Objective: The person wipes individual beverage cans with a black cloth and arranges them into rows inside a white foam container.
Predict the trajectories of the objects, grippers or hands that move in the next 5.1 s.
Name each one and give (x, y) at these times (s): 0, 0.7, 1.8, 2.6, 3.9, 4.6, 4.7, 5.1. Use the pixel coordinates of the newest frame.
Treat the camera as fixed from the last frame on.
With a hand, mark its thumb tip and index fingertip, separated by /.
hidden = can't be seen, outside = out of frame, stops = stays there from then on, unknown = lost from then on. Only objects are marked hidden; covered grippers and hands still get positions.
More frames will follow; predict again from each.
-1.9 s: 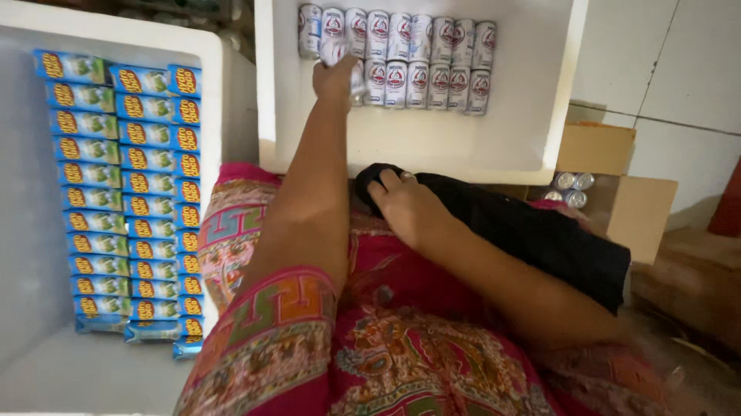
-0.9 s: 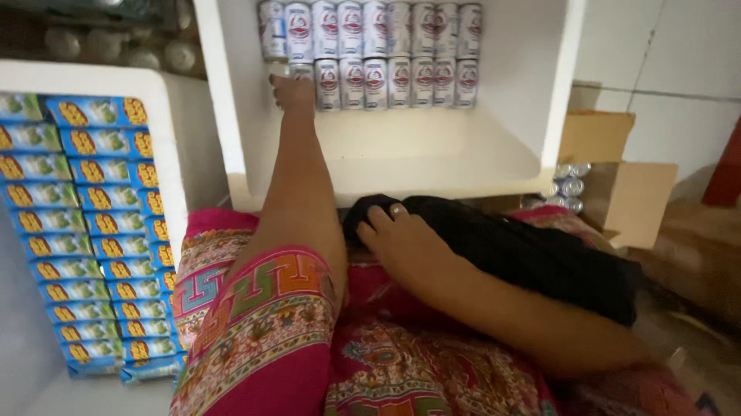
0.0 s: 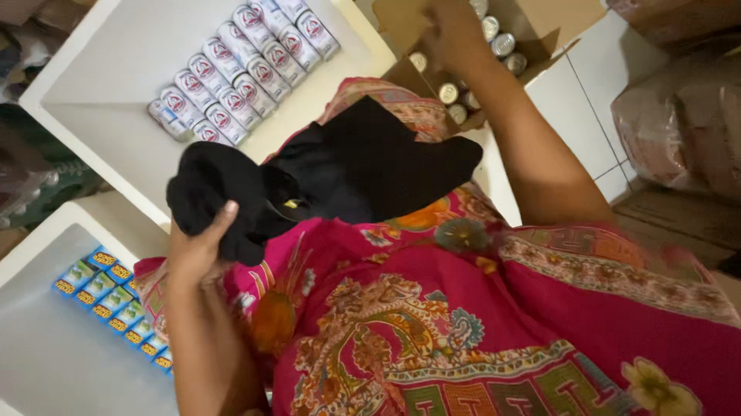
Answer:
black cloth: (324, 179) (328, 180) (304, 171) (379, 189) (332, 220) (331, 216) (340, 233) (345, 233)
white Bear Brand milk can: hidden hidden (462, 33) (285, 197) hidden hidden (270, 271) (275, 280)
left hand: (232, 210)/(209, 190) (256, 160)/(237, 157) (197, 170)/(146, 154) (320, 199)/(265, 174) (212, 289)/(189, 236) (226, 261)/(173, 241) (230, 271)/(208, 234) (239, 275)/(219, 227)
right hand: (414, 33)/(413, 17) (459, 114)/(465, 97) (478, 56)/(492, 27) (344, 238)/(321, 152) (301, 342)/(255, 297) (291, 348)/(250, 318) (293, 330)/(246, 299) (294, 333)/(245, 295)

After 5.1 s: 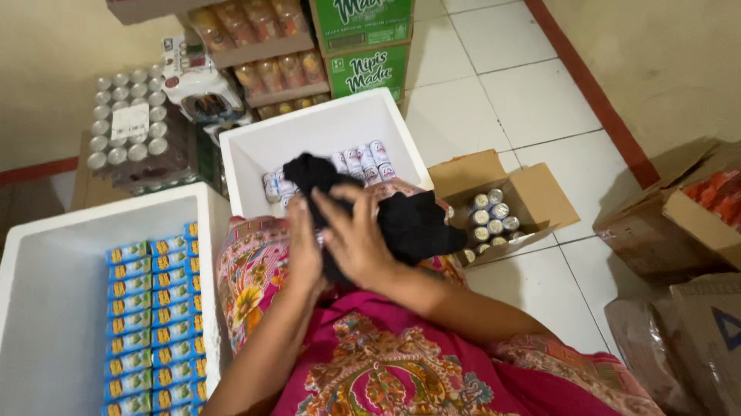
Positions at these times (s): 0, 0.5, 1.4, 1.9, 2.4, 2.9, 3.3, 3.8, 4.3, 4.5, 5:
black cloth: (376, 220) (385, 218) (385, 225) (383, 228) (370, 235) (370, 235) (391, 230) (388, 236) (387, 237) (383, 234) (378, 234)
white Bear Brand milk can: (317, 237) (341, 246) (334, 265) (338, 266) (323, 269) (321, 267) (345, 284) (343, 283) (343, 279) (344, 278) (347, 274)
left hand: (307, 211)/(308, 191) (331, 223)/(341, 221) (327, 240)/(328, 227) (329, 241)/(338, 241) (320, 247)/(327, 234) (310, 244)/(315, 241) (346, 267)/(340, 235) (343, 269)/(335, 237) (341, 263)/(332, 231) (343, 259)/(331, 229) (343, 249)/(347, 235)
right hand: (325, 242)/(314, 204) (337, 212)/(348, 209) (334, 251)/(336, 228) (334, 251)/(338, 231) (423, 201)/(455, 140) (494, 293)/(583, 232) (371, 279)/(362, 237) (352, 277)/(356, 252) (349, 270)/(355, 248) (349, 266)/(359, 246) (349, 259)/(356, 238)

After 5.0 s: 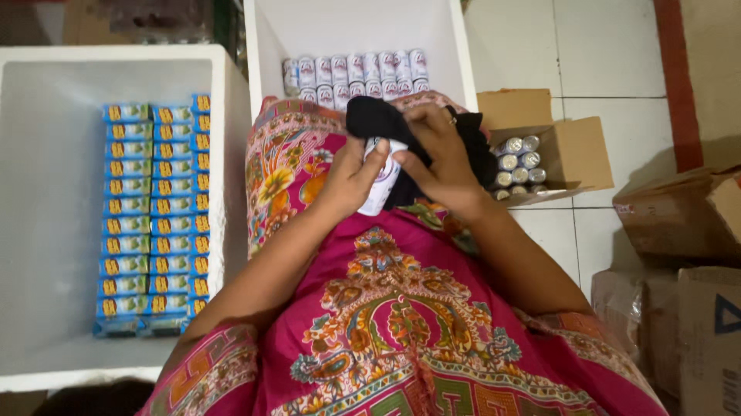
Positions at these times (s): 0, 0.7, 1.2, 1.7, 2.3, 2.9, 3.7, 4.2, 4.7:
black cloth: (417, 144) (415, 144) (392, 150) (401, 141) (410, 137) (412, 144) (417, 143) (459, 131) (469, 181)
white Bear Brand milk can: (380, 177) (356, 155) (329, 115) (322, 105) (357, 149) (362, 150) (360, 153) (338, 66) (350, 71)
left hand: (383, 147)/(387, 134) (342, 124)/(361, 111) (334, 123)/(330, 109) (342, 129)/(318, 86) (350, 138)/(353, 111) (373, 152)/(372, 118) (364, 139)/(362, 132) (344, 71)/(348, 55) (364, 66)/(341, 93)
right hand: (392, 158)/(402, 138) (400, 152)/(400, 143) (354, 187)/(360, 168) (355, 169)/(372, 164) (383, 130)/(384, 122) (386, 112)/(400, 129) (386, 119)/(387, 126) (358, 104)/(355, 55) (354, 156)/(349, 142)

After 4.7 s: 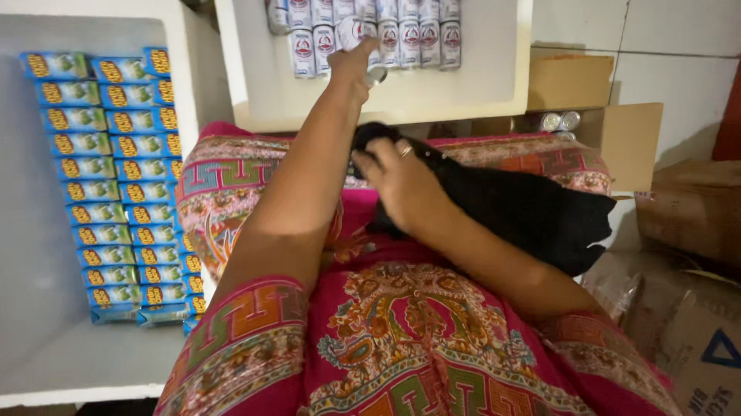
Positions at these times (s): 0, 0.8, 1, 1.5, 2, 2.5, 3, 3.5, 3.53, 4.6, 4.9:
black cloth: (498, 206) (480, 182) (474, 177) (482, 183) (484, 181) (482, 182) (483, 175) (455, 187) (434, 188) (398, 178) (403, 179)
white Bear Brand milk can: (361, 49) (283, 44) (282, 42) (280, 40) (278, 46) stops
left hand: (380, 37)/(344, 57) (295, 56)/(266, 43) (290, 57)/(268, 40) (290, 51)/(281, 17) (289, 52)/(285, 28) (294, 54)/(280, 22) (354, 20)/outside (397, 192)/(407, 127) (390, 201)/(398, 139) (328, 172)/(326, 139) (338, 169)/(334, 133)
right hand: (366, 181)/(360, 161) (373, 188)/(346, 168) (371, 184)/(345, 164) (379, 188)/(349, 164) (375, 186)/(347, 163) (378, 184)/(350, 162) (365, 164)/(352, 146) (468, 134)/(457, 105) (485, 126)/(479, 106) (557, 170)/(568, 168) (505, 176)/(502, 178)

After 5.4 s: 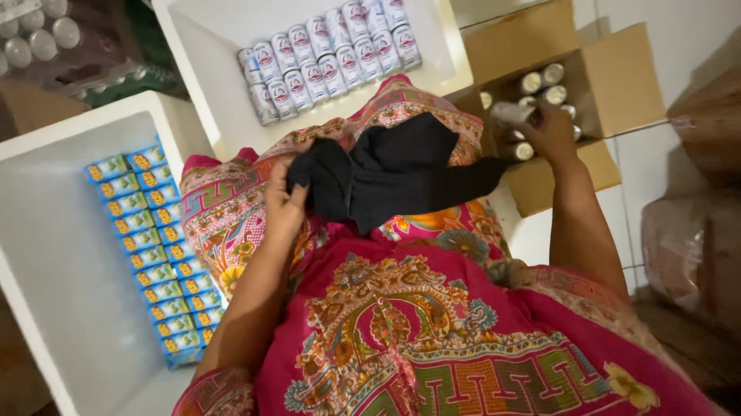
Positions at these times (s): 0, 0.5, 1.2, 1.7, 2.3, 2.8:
black cloth: (388, 176) (390, 211) (382, 152) (320, 172) (311, 213) (322, 220)
white Bear Brand milk can: (516, 116) (389, 128) (242, 141) hidden hidden (282, 271)
left hand: (306, 182)/(305, 165) (388, 185)/(342, 101) (274, 160)/(241, 129) (318, 173)/(307, 140) (308, 239)/(271, 208) (299, 272)/(285, 238)
right hand: (514, 126)/(526, 103) (421, 149)/(422, 92) (403, 134)/(423, 65) (316, 208)/(293, 168) (315, 263)/(300, 214) (313, 279)/(330, 233)

